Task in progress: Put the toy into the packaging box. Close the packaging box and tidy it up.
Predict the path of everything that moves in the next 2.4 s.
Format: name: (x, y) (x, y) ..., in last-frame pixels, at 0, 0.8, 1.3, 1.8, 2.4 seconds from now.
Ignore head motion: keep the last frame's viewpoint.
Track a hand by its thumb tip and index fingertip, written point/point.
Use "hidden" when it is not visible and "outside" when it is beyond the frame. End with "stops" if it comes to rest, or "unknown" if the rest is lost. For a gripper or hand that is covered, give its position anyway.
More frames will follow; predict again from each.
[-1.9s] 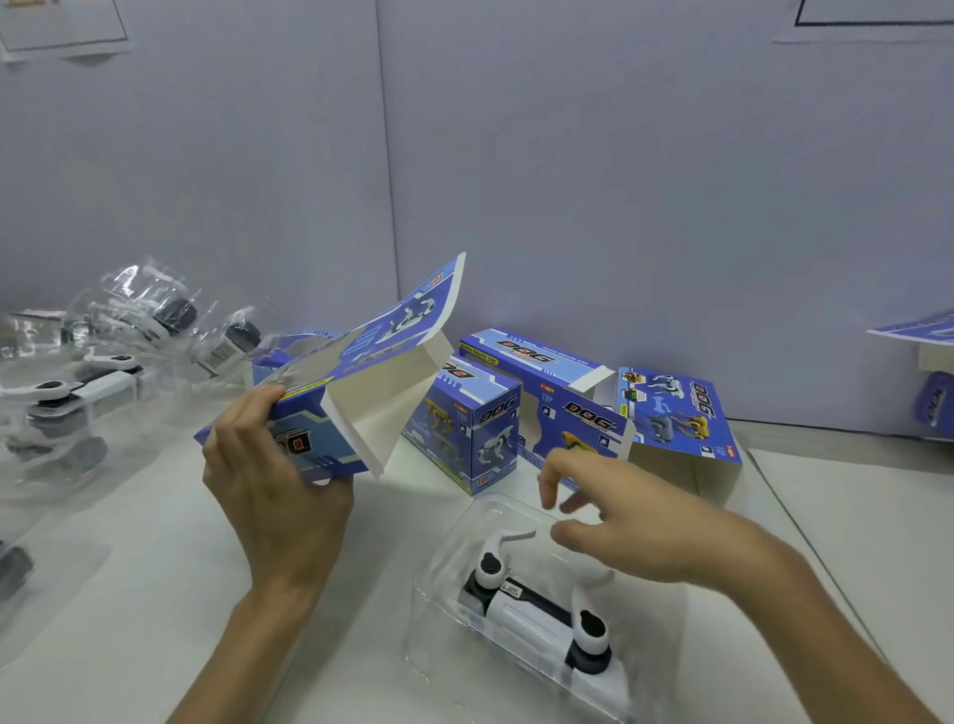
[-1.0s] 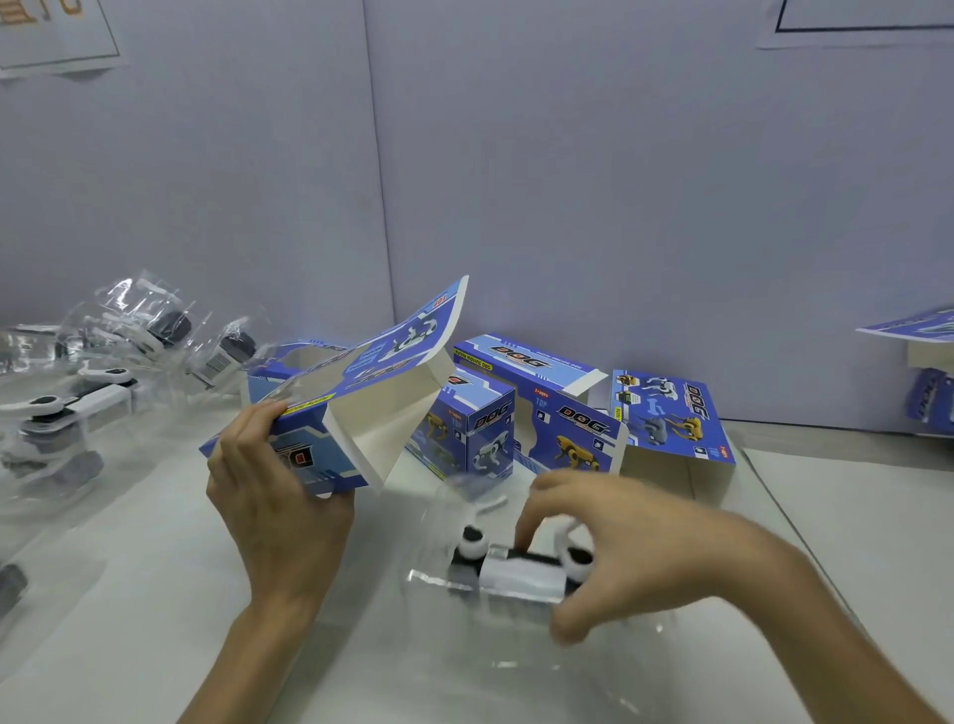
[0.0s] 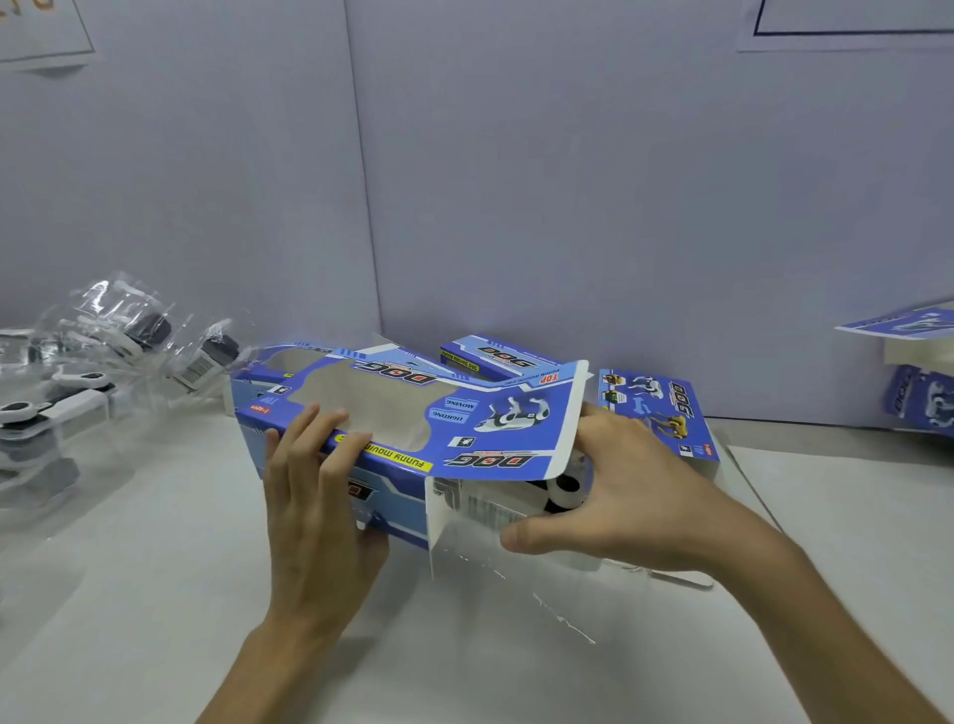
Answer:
blue DOG packaging box: (380, 440) (420, 455) (511, 509) (546, 556) (552, 559)
toy robot dog in clear plastic tray: (507, 500) (521, 497) (488, 412) (524, 469) (537, 470)
left hand: (372, 505)/(369, 430) (424, 501)/(403, 423) (491, 540)/(446, 494) (534, 572)/(472, 488) (538, 525)/(520, 445)
right hand: (490, 543)/(466, 461) (509, 437)/(507, 422) (724, 310)/(700, 314) (562, 387)/(502, 366) (549, 450)/(488, 442)

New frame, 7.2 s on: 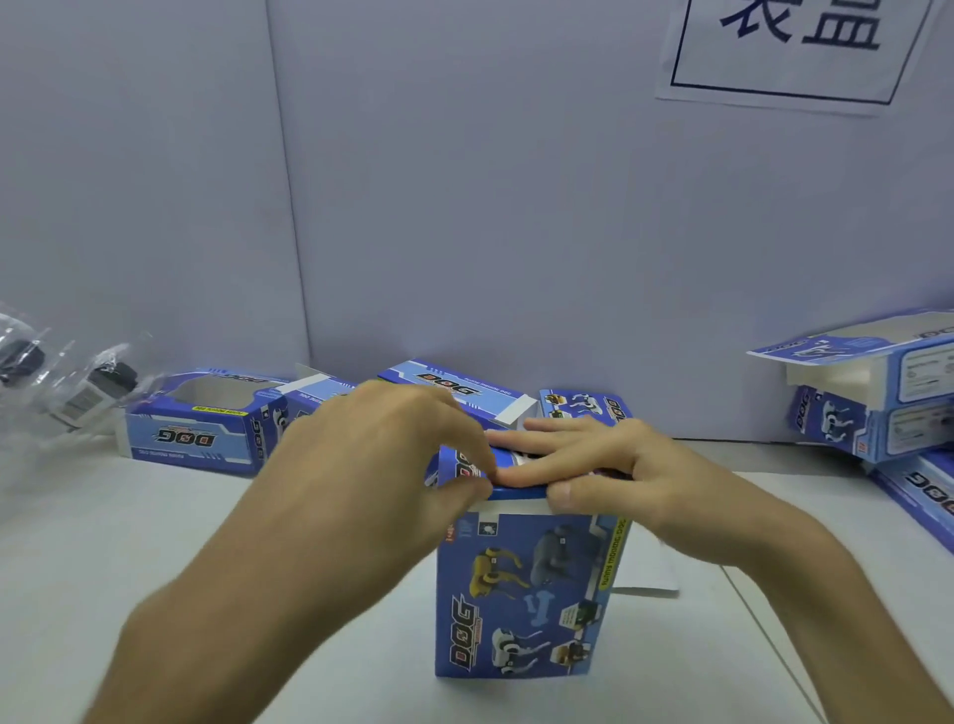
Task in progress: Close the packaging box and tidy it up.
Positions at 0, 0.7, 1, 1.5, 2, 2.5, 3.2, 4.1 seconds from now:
blue DOG packaging box: (525, 575) (523, 560) (534, 569) (535, 568) (532, 565) (528, 545) (516, 552) (526, 547)
left hand: (512, 470)/(517, 458) (477, 468)/(487, 463) (496, 522)/(519, 496) (478, 532)/(504, 485) (470, 525)/(504, 485) (486, 521)/(523, 450) (477, 499)/(499, 451) (487, 508)/(504, 478)
right hand: (542, 493)/(482, 470) (579, 455)/(574, 452) (618, 513)/(576, 462) (612, 509)/(577, 478) (611, 504)/(578, 480) (542, 449)/(526, 441) (504, 495)/(503, 496) (548, 489)/(536, 474)

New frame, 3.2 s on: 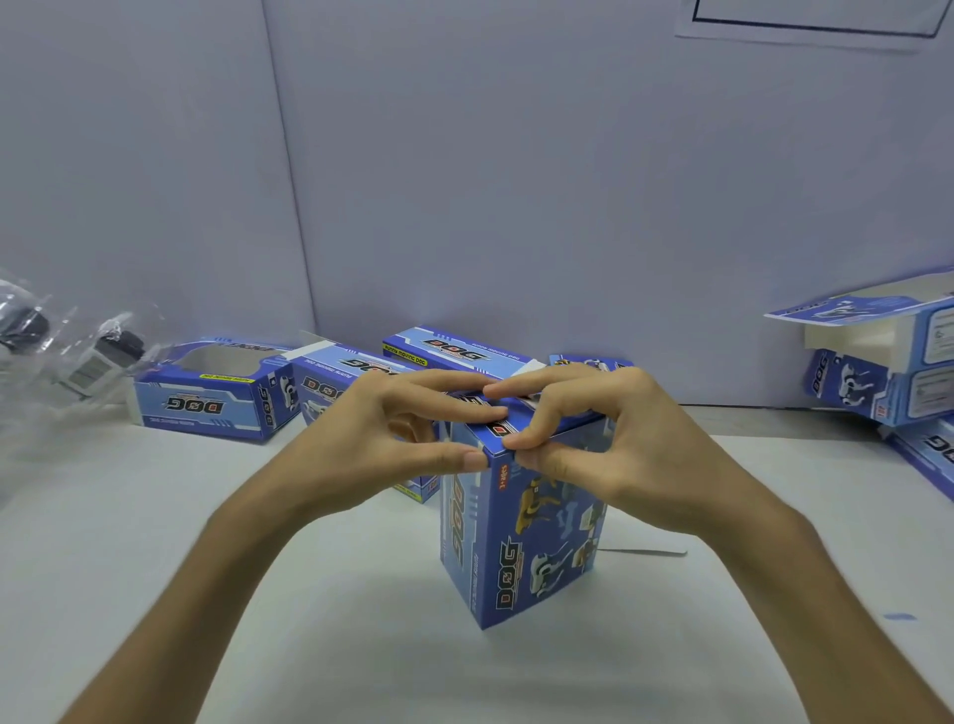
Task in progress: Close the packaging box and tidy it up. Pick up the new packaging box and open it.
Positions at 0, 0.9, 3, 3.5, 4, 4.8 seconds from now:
blue DOG packaging box: (596, 381) (596, 381) (596, 381) (596, 381) (810, 386) (567, 328)
left hand: (485, 458)/(507, 411) (495, 467)/(512, 437) unknown
right hand: (513, 454)/(511, 455) (558, 449)/(545, 434) unknown

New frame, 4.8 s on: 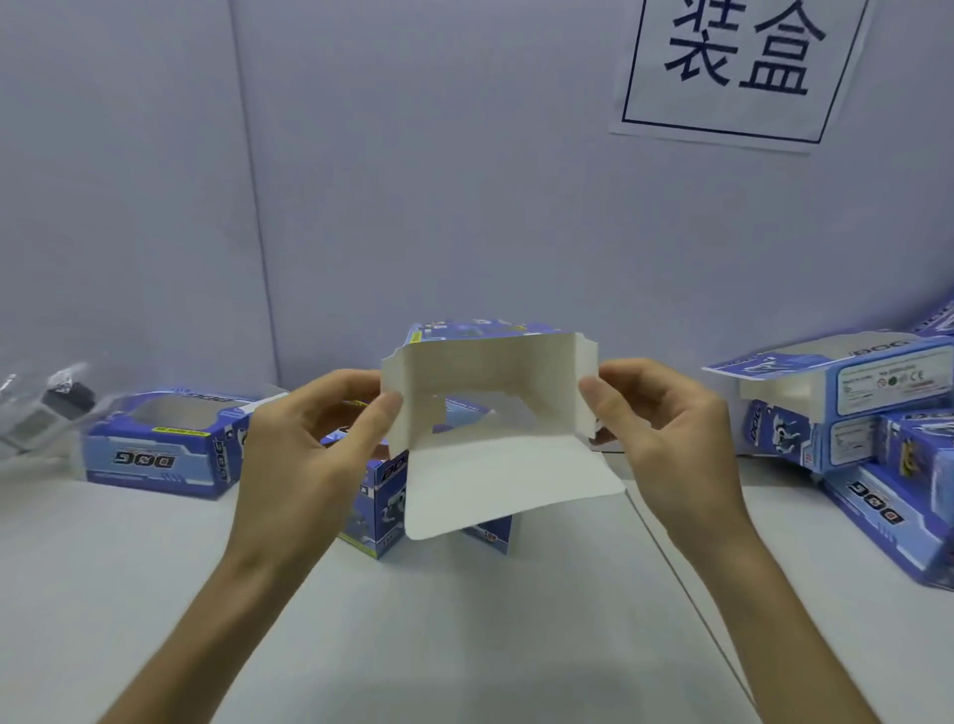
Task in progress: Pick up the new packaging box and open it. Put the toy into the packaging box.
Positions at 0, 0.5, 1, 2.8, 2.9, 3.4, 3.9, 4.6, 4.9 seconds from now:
blue DOG packaging box: (492, 403) (506, 442) (460, 438) hidden hidden hidden (225, 386) (429, 379) (397, 370)
toy robot dog in clear plastic tray: hidden hidden hidden outside outside outside (205, 324) (589, 282) (522, 270)
left hand: (396, 394)/(408, 392) (373, 404)/(394, 376) (437, 447)/(402, 366) unknown
right hand: (580, 376)/(582, 381) (608, 382)/(565, 374) (579, 386)/(569, 394) outside outside outside (273, 364)/(219, 362) (539, 354)/(601, 332) (477, 342)/(530, 321)

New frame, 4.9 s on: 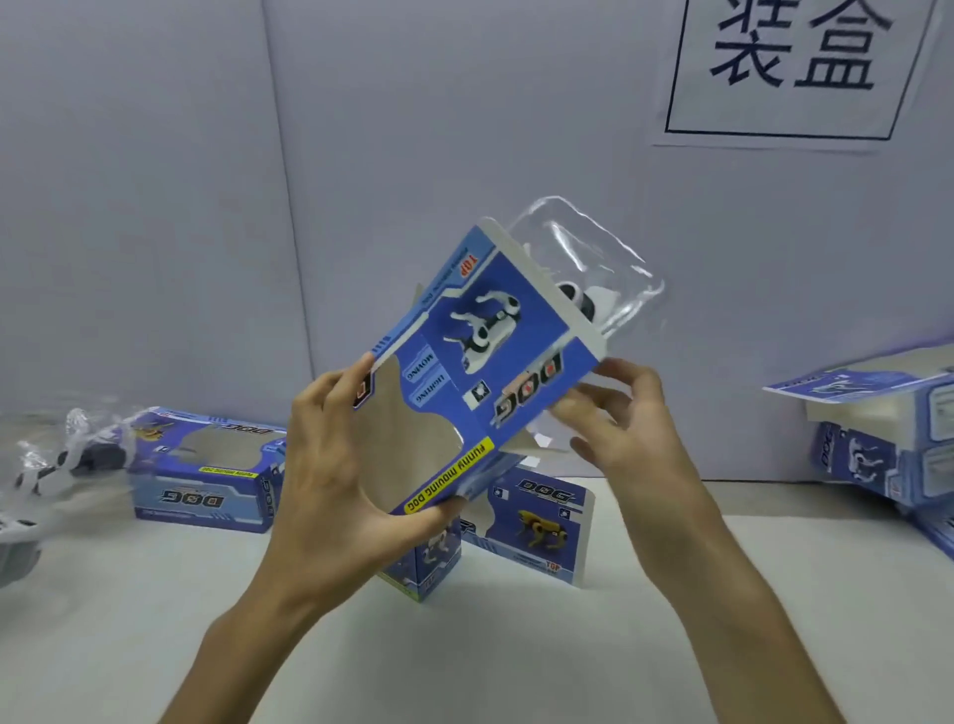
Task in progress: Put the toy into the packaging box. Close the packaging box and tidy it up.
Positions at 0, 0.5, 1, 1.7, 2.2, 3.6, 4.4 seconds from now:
blue DOG packaging box: (440, 411) (390, 430) (352, 457) (576, 606) (491, 601) (496, 602) (523, 601)
toy robot dog in clear plastic tray: (574, 303) (468, 284) (347, 234) (542, 537) (472, 522) (487, 514) hidden
left hand: (460, 506)/(380, 357) (412, 467)/(324, 342) (248, 462)/(337, 429) (479, 540)/(500, 491) (394, 463)/(436, 443) (451, 492)/(414, 425) (581, 619)/(584, 489)
right hand: (527, 382)/(581, 354) (588, 366)/(572, 330) (657, 359)/(646, 338) (611, 384)/(572, 396) (578, 449)/(522, 404) (516, 499)/(489, 447) (534, 390)/(510, 441)

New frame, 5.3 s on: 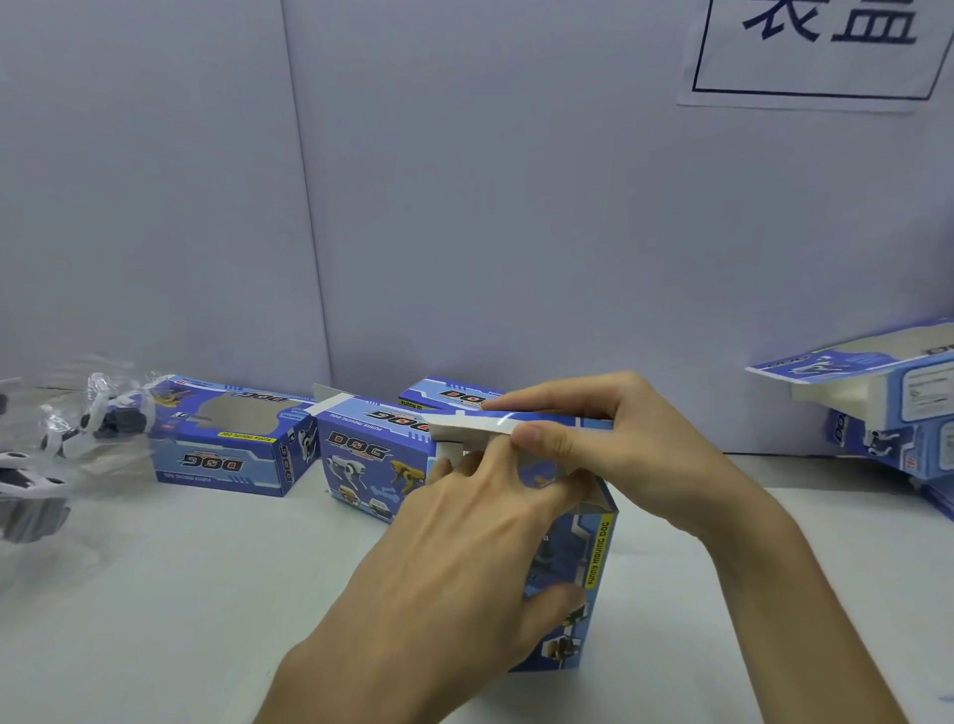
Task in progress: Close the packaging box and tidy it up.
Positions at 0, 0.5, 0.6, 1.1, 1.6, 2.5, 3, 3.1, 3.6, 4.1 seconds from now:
blue DOG packaging box: (555, 552) (556, 553) (557, 554) (579, 559) (544, 551) (531, 551) (539, 553) (538, 554) (548, 553) (547, 559)
left hand: (598, 573)/(618, 460) (589, 587)/(622, 452) (592, 595)/(620, 457) (604, 633)/(661, 476) (585, 567)/(593, 470) (556, 635)/(588, 515) (567, 621)/(595, 503) (569, 615)/(599, 490) (578, 602)/(609, 499) (592, 593)/(610, 490)
right hand: (513, 426)/(488, 407) (508, 412)/(492, 405) (487, 435)/(489, 434) (516, 353)/(516, 368) (527, 453)/(475, 437) (533, 461)/(480, 453) (558, 463)/(520, 455) (572, 463)/(555, 457) (597, 479)/(558, 455) (608, 471)/(571, 447)

